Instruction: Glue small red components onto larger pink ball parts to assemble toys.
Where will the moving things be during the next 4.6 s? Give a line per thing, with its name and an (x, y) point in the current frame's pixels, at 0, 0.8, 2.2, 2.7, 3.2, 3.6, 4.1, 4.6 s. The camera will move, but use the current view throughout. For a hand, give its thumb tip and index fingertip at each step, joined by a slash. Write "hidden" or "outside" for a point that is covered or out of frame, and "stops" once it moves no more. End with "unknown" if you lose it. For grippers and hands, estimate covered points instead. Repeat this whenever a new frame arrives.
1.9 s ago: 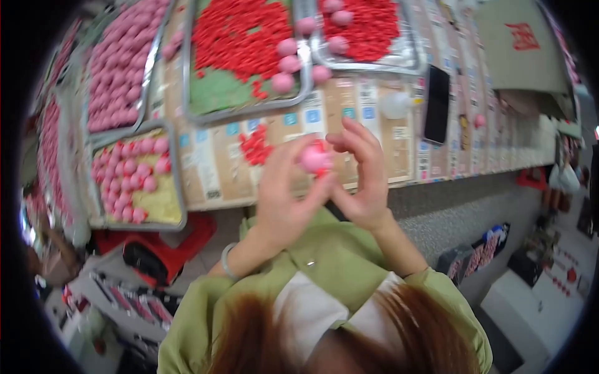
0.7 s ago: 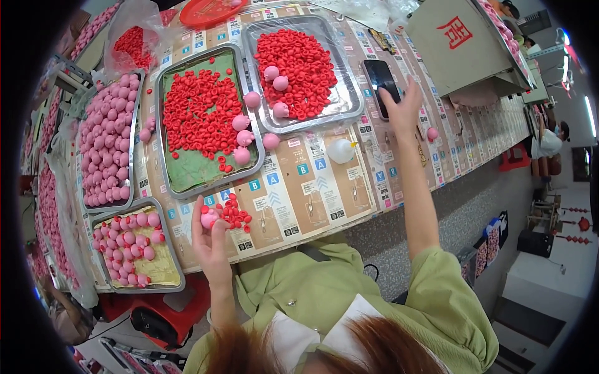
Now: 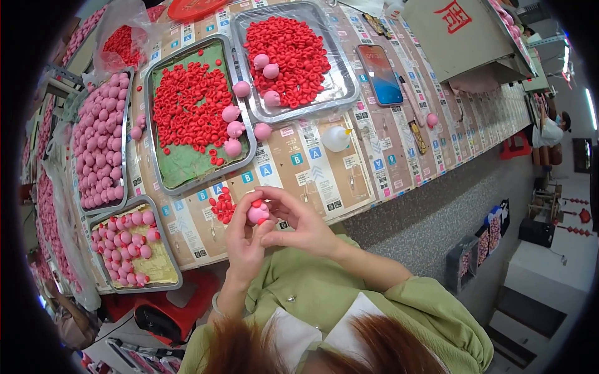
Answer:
white glue bottle with yellow nozzle: (336, 138) (336, 138) (336, 138) (336, 138) (336, 138) (337, 138) (305, 176) (306, 204)
pink toy ball: (258, 212) (132, 230) stops
small red plastic cap: hidden hidden hidden hidden hidden (212, 189) (227, 199) (238, 198)
left hand: (267, 223)/(256, 194) (146, 227)/(128, 219) (195, 215)/(195, 207) (201, 173)/(199, 165) (208, 155)/(206, 152) (202, 193)/(205, 187) (219, 203)/(222, 187) (227, 205)/(230, 187)

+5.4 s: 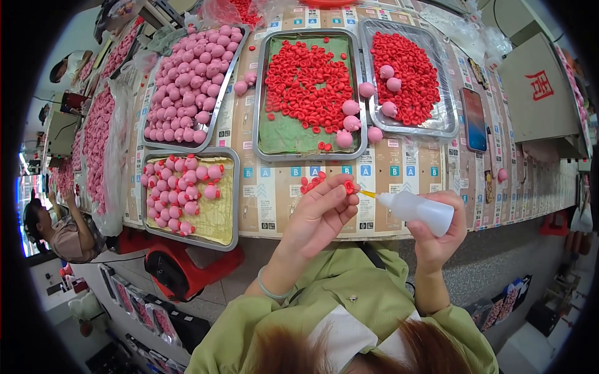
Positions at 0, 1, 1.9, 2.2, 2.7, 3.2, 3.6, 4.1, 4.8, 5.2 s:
white glue bottle with yellow nozzle: (419, 211) (446, 160) stops
pink toy ball: (374, 135) (374, 135) (383, 186) (376, 194) (378, 201) (383, 210) (378, 212) (386, 179) (376, 202) (379, 212)
small red plastic cap: (351, 188) (314, 176) (358, 188) (361, 193) (366, 198) (374, 219) (377, 225) (385, 174) (369, 200) (386, 225)
left hand: (338, 190)/(347, 177) (307, 179)/(312, 165) (352, 197)/(356, 179) (358, 202)/(360, 184) (361, 208)/(363, 192) (384, 228)/(390, 195) (383, 228)/(378, 193) (328, 183)/(325, 169) (358, 195)/(380, 198) (389, 230)/(378, 190)
right hand: (409, 225)/(431, 200) (441, 173)/(460, 165) (386, 199)/(386, 169) (376, 209)/(382, 181) (374, 216)/(383, 196) (377, 219)/(393, 207) (369, 223)/(385, 210) (383, 186)/(387, 171) (375, 208)/(378, 189) (369, 223)/(387, 203)

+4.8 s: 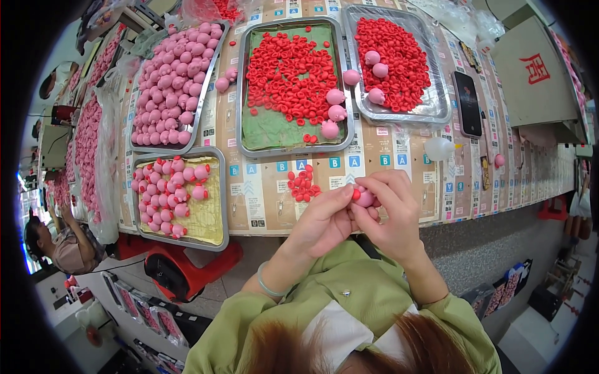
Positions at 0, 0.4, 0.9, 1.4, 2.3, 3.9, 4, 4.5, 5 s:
white glue bottle with yellow nozzle: (439, 149) (439, 149) (439, 149) (439, 149) (439, 149) (451, 169) (438, 182) (400, 194) (408, 194)
pink toy ball: (364, 196) (367, 207) (384, 191) (366, 228) (369, 254) (371, 165) stops
small red plastic cap: (357, 194) (375, 220) (398, 185) (372, 215) (371, 240) (368, 156) stops
left hand: (345, 189)/(369, 191) (380, 225)/(365, 184) (320, 189)/(323, 173) (365, 245)/(362, 199) (380, 259)/(373, 231) (336, 190)/(328, 172) (343, 194)/(334, 173) (338, 190)/(336, 173) (319, 183)/(325, 168)
right hand: (364, 201)/(366, 181) (358, 218)/(375, 197) (392, 202)/(385, 177) (370, 233)/(370, 215) (385, 267)/(353, 249) (450, 164)/(453, 149) (443, 181)/(441, 158) (395, 203)/(391, 169) (407, 205)/(417, 177)

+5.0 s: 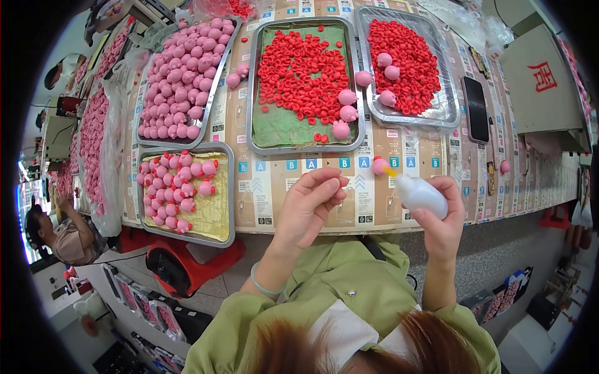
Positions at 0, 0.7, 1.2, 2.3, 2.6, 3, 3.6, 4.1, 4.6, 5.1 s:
white glue bottle with yellow nozzle: (419, 196) (413, 205) (411, 209) (444, 160) stops
pink toy ball: (380, 166) (380, 166) (380, 166) (382, 166) (380, 176) (377, 186) (378, 191) (383, 190) (375, 198) (368, 195)
small red plastic cap: (377, 158) (377, 158) (377, 158) (379, 157) (384, 165) (382, 175) (383, 180) (389, 178) (380, 181) (372, 184)
small red plastic cap: (338, 180) (344, 185) (342, 184) (340, 179) (348, 180) (362, 188) (365, 192) (370, 190) (371, 198) (372, 206)
left hand: (329, 183)/(336, 168) (331, 185)/(342, 175) (330, 185)/(338, 174) (332, 184)/(335, 170) (342, 186)/(346, 173) (360, 196)/(360, 180) (362, 203)/(365, 187) (365, 194)/(374, 179) (355, 191)/(384, 195) (375, 208)/(372, 182)
right hand: (416, 208)/(426, 180) (394, 223)/(424, 194) (392, 223)/(422, 196) (378, 172)/(388, 153) (394, 175)/(382, 161) (382, 196)/(382, 165) (379, 203)/(382, 174) (383, 201)/(388, 173) (370, 216)/(378, 185) (368, 211)/(374, 178)

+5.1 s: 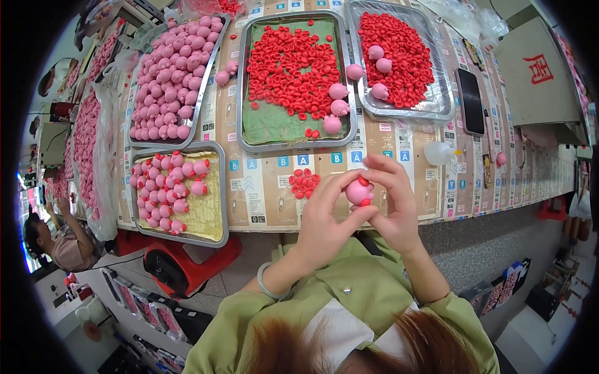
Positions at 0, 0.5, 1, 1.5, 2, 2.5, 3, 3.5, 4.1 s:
white glue bottle with yellow nozzle: (438, 153) (438, 153) (440, 153) (434, 170) (409, 196) (407, 199) (402, 200) (443, 153) (439, 153)
pink toy ball: (359, 192) (209, 179) stops
small red plastic cap: hidden hidden hidden (321, 148) (332, 178) (334, 182) (334, 180) (309, 165) (301, 168)
left hand: (368, 204)/(364, 178) (222, 180)/(205, 171) (302, 132)/(299, 125) (318, 150)/(320, 141) (320, 177)/(328, 168) (322, 178)/(334, 172) (322, 177)/(333, 170) (299, 171)/(305, 155) (295, 173)/(300, 159)
right hand: (360, 207)/(366, 174) (437, 181)/(453, 164) (431, 152)/(449, 137) (430, 170)/(437, 151) (400, 210)/(419, 181) (396, 214)/(421, 186) (392, 214)/(416, 188) (441, 158)/(454, 149) (330, 131)/(340, 120)

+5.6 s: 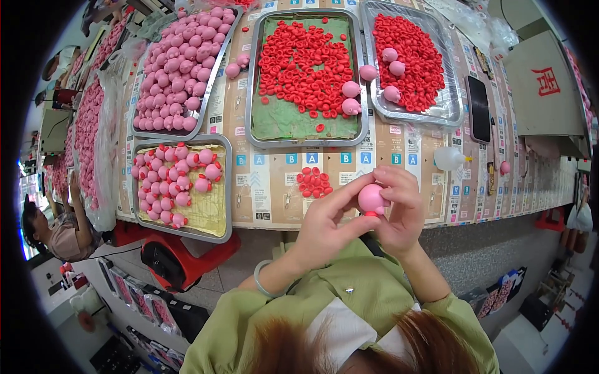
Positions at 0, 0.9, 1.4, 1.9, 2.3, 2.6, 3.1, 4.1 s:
white glue bottle with yellow nozzle: (449, 158) (449, 158) (449, 158) (452, 158) (427, 186) (425, 198) (414, 200) (453, 160)
pink toy ball: (373, 198) (374, 205) (390, 175) (388, 165) stops
small red plastic cap: (372, 214) (373, 219) (385, 170) (385, 157) stops
small red plastic cap: hidden hidden hidden hidden (347, 172) (347, 174) (347, 177) (333, 169)
left hand: (375, 219)/(372, 179) (381, 220)/(370, 184) (316, 173)/(310, 166) (324, 168)/(327, 157) (335, 173)/(343, 160) (334, 175)/(341, 163) (333, 177)/(343, 166) (326, 176)/(330, 160)
right hand: (362, 206)/(381, 190) (359, 214)/(385, 201) (389, 183)/(397, 167) (445, 158)/(463, 151) (416, 198)/(429, 173) (401, 211)/(431, 188) (393, 212)/(421, 191) (443, 169)/(463, 161)

